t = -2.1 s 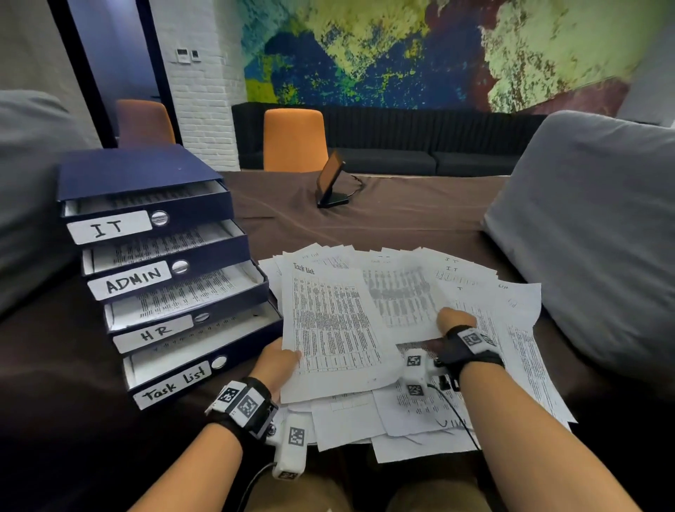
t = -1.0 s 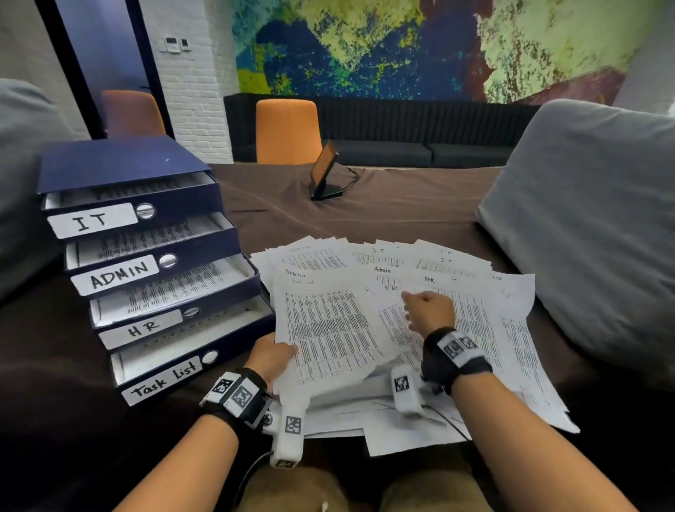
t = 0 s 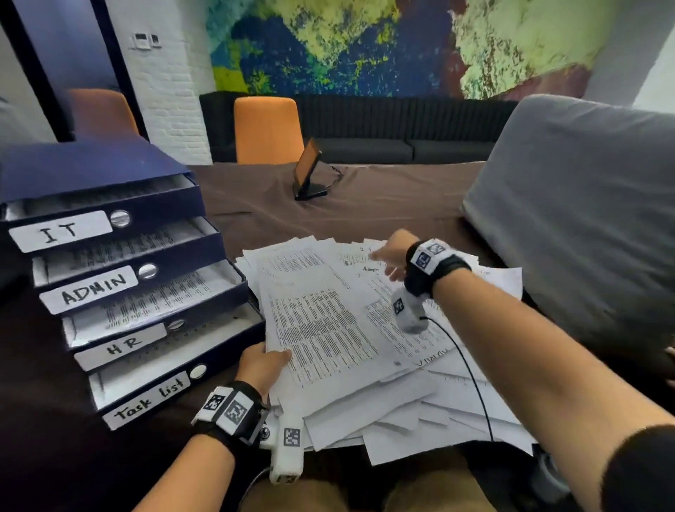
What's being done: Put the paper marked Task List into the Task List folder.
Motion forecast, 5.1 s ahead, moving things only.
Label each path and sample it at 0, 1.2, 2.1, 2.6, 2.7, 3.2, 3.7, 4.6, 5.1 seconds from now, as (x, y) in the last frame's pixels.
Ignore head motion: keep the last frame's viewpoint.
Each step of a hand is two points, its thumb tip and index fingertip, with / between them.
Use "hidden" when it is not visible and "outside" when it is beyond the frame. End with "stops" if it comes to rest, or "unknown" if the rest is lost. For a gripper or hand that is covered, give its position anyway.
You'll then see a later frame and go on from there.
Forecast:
papers marked Task List: (319, 329) (332, 339) (346, 288) (351, 243) (350, 249) (358, 285) (279, 278) (308, 283) (347, 333)
left hand: (289, 355)/(292, 347) (282, 357)/(290, 362) (303, 314)/(311, 304) (309, 290)/(310, 277) (309, 292)/(312, 280) (327, 296)/(320, 272) (274, 266)/(276, 260) (125, 256)/(217, 234) (162, 346)/(262, 312)
right hand: (371, 256)/(383, 264) (444, 316)/(438, 319) (398, 329)/(401, 315) (410, 307)/(399, 295) (410, 308)/(400, 296) (407, 307)/(400, 294) (380, 313)/(373, 326) (384, 309)/(373, 308) (416, 327)/(421, 325)

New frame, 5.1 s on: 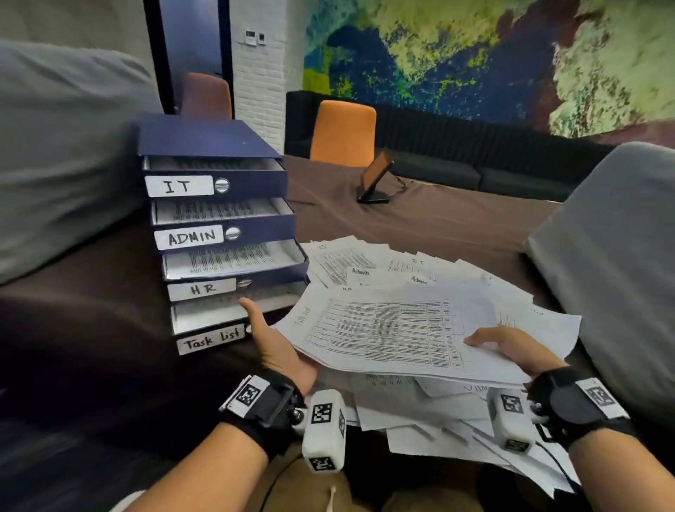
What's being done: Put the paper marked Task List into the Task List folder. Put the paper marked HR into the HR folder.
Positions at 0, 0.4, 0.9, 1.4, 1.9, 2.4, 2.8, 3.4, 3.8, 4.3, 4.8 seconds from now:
papers marked Task List: (390, 329) (353, 309) (277, 307) (237, 307) stops
papers marked HR: (451, 335) (451, 335) (451, 335) (451, 335) (451, 335) (447, 337) (389, 349) (379, 364) (356, 347) (354, 344) (386, 340)
left hand: (241, 294)/(321, 290) (222, 312)/(279, 293) (201, 308)/(238, 293) (235, 344)/(254, 336) (299, 303)/(296, 290) (352, 334)/(360, 337) (359, 353)/(364, 346) (357, 364)/(366, 339) (318, 347)/(323, 332) (316, 346)/(322, 327) (332, 321)/(339, 331)
right hand: (460, 341)/(463, 342) (427, 315)/(416, 310) (344, 304)/(344, 308) (301, 306)/(305, 323) (356, 308)/(356, 317) (424, 358)/(425, 357) (360, 371)/(355, 381) (382, 375)/(390, 360) (407, 388)/(416, 366) (418, 394)/(420, 367) (363, 396)/(357, 385)

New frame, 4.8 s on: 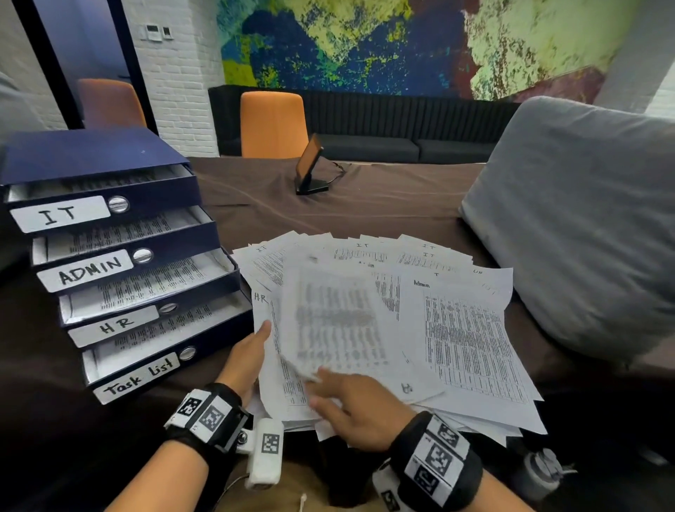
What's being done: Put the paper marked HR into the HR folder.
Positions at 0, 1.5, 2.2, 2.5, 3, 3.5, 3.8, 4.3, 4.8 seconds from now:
papers marked HR: (332, 333) (312, 348) (321, 317) (336, 262) (360, 295) (293, 278) (274, 272) (259, 278) (154, 287)
left hand: (272, 326)/(283, 334) (265, 340)/(278, 345) (296, 324)/(295, 319) (305, 279)/(301, 273) (323, 274)/(320, 255) (253, 263)/(256, 278) (212, 257)/(227, 247) (158, 274)/(216, 257) (183, 273)/(207, 273)
right hand: (308, 399)/(305, 387) (472, 318)/(461, 328) (378, 328)/(396, 300) (389, 288)/(383, 284) (394, 288)/(387, 264) (384, 329)/(385, 331) (355, 302)/(346, 293) (343, 274)/(324, 266) (247, 263)/(247, 285)

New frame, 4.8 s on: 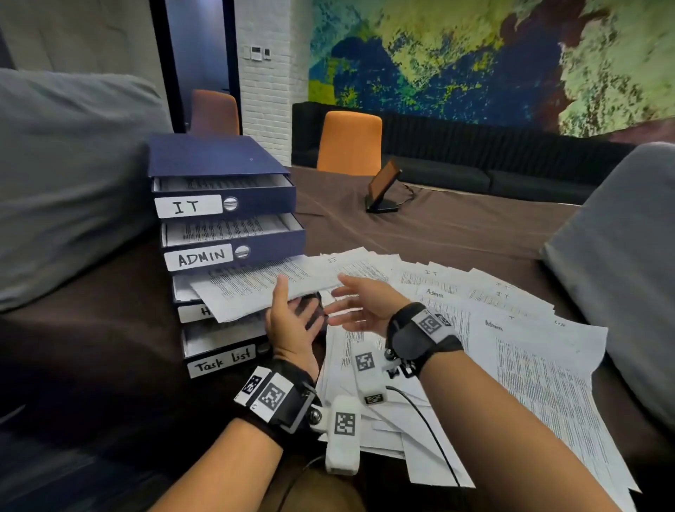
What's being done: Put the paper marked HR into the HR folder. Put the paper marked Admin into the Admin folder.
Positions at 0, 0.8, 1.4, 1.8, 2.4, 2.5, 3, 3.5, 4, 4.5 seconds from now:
papers marked HR: (264, 285) (245, 278) (249, 277) (235, 279) stops
papers marked Admin: (538, 396) (538, 396) (538, 396) (538, 396) (538, 396) (538, 396) (546, 407) (509, 395) (373, 344) (366, 345)
left hand: (283, 276)/(302, 278) (267, 304)/(258, 300) (268, 298)/(255, 293) (302, 290)/(290, 280) (410, 386)/(403, 367) (409, 387)/(404, 370) (408, 383)/(406, 372) (398, 355)/(393, 378) (333, 356)/(335, 358) (329, 366)/(320, 363)
right hand: (336, 275)/(330, 296) (383, 299)/(375, 312) (388, 315)/(379, 327) (401, 320)/(395, 331) (458, 394)/(496, 387) (447, 406)/(485, 390) (458, 434)/(478, 401) (443, 397)/(446, 417) (446, 362)/(445, 352) (467, 383)/(491, 366)

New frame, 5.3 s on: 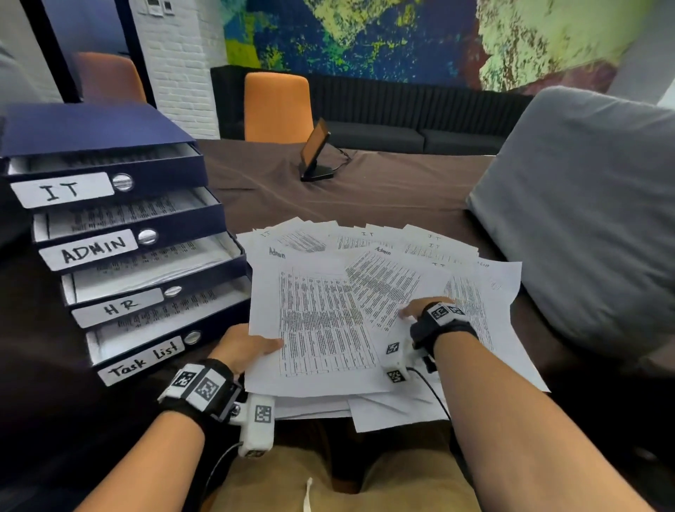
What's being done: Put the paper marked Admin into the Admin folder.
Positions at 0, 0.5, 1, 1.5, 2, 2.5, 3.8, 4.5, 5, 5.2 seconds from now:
papers marked Admin: (320, 320) (318, 324) (317, 319) (308, 315) (314, 315) (314, 318) (382, 210) (348, 249) (283, 249) (254, 228)
left hand: (281, 347)/(276, 339) (277, 340)/(274, 334) (269, 310)/(276, 326) (267, 339)/(279, 326) (269, 340)/(282, 330) (268, 340)/(279, 331) (346, 215)/(343, 205) (302, 197)/(298, 199) (183, 226)/(212, 216) (91, 194)/(181, 204)
right hand: (413, 325)/(409, 309) (468, 308)/(481, 290) (404, 294)/(403, 293) (395, 323)/(400, 316) (470, 290)/(474, 293) (476, 291)/(476, 293) (430, 217)/(423, 209) (403, 286)/(405, 288) (360, 280)/(353, 273) (348, 240)/(340, 238)

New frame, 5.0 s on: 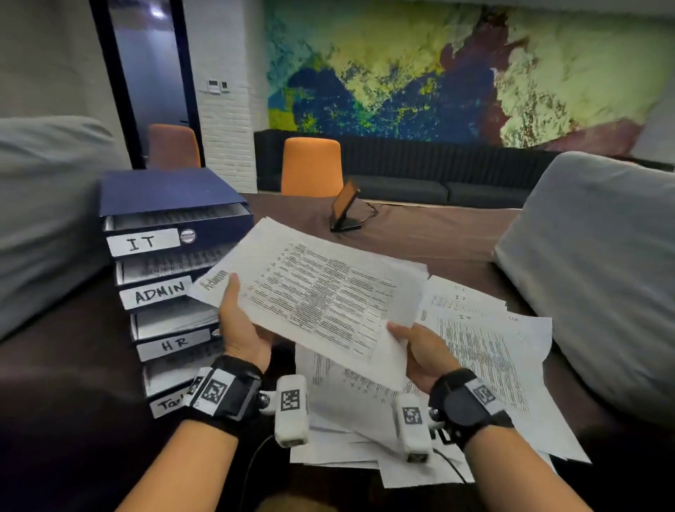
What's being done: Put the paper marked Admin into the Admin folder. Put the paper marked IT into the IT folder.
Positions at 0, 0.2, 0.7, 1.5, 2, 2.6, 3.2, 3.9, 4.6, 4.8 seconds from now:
papers marked Admin: (319, 298) (296, 278) (253, 257) (189, 260) stops
papers marked IT: (485, 359) (485, 359) (485, 359) (485, 359) (485, 359) (485, 359) (473, 374) (405, 380) (374, 370) (364, 370)
single sheet marked IT: hidden hidden hidden hidden hidden (467, 321) (467, 321) (467, 321) (484, 333) (419, 363)
left hand: (237, 275)/(260, 266) (176, 250)/(237, 256) (162, 257)/(219, 254) (248, 282)/(250, 270) (242, 278)/(222, 266) (369, 362)/(365, 366) (371, 364)/(372, 381) (337, 383)/(338, 381) (316, 380)/(324, 377) (316, 372)/(323, 375)
right hand: (388, 329)/(381, 322) (377, 291)/(370, 289) (305, 255)/(296, 260) (317, 290)/(318, 303) (326, 308)/(326, 318) (402, 398)/(439, 372) (405, 387)/(399, 382) (430, 377)/(428, 382) (514, 347)/(507, 344) (452, 370)/(446, 371)

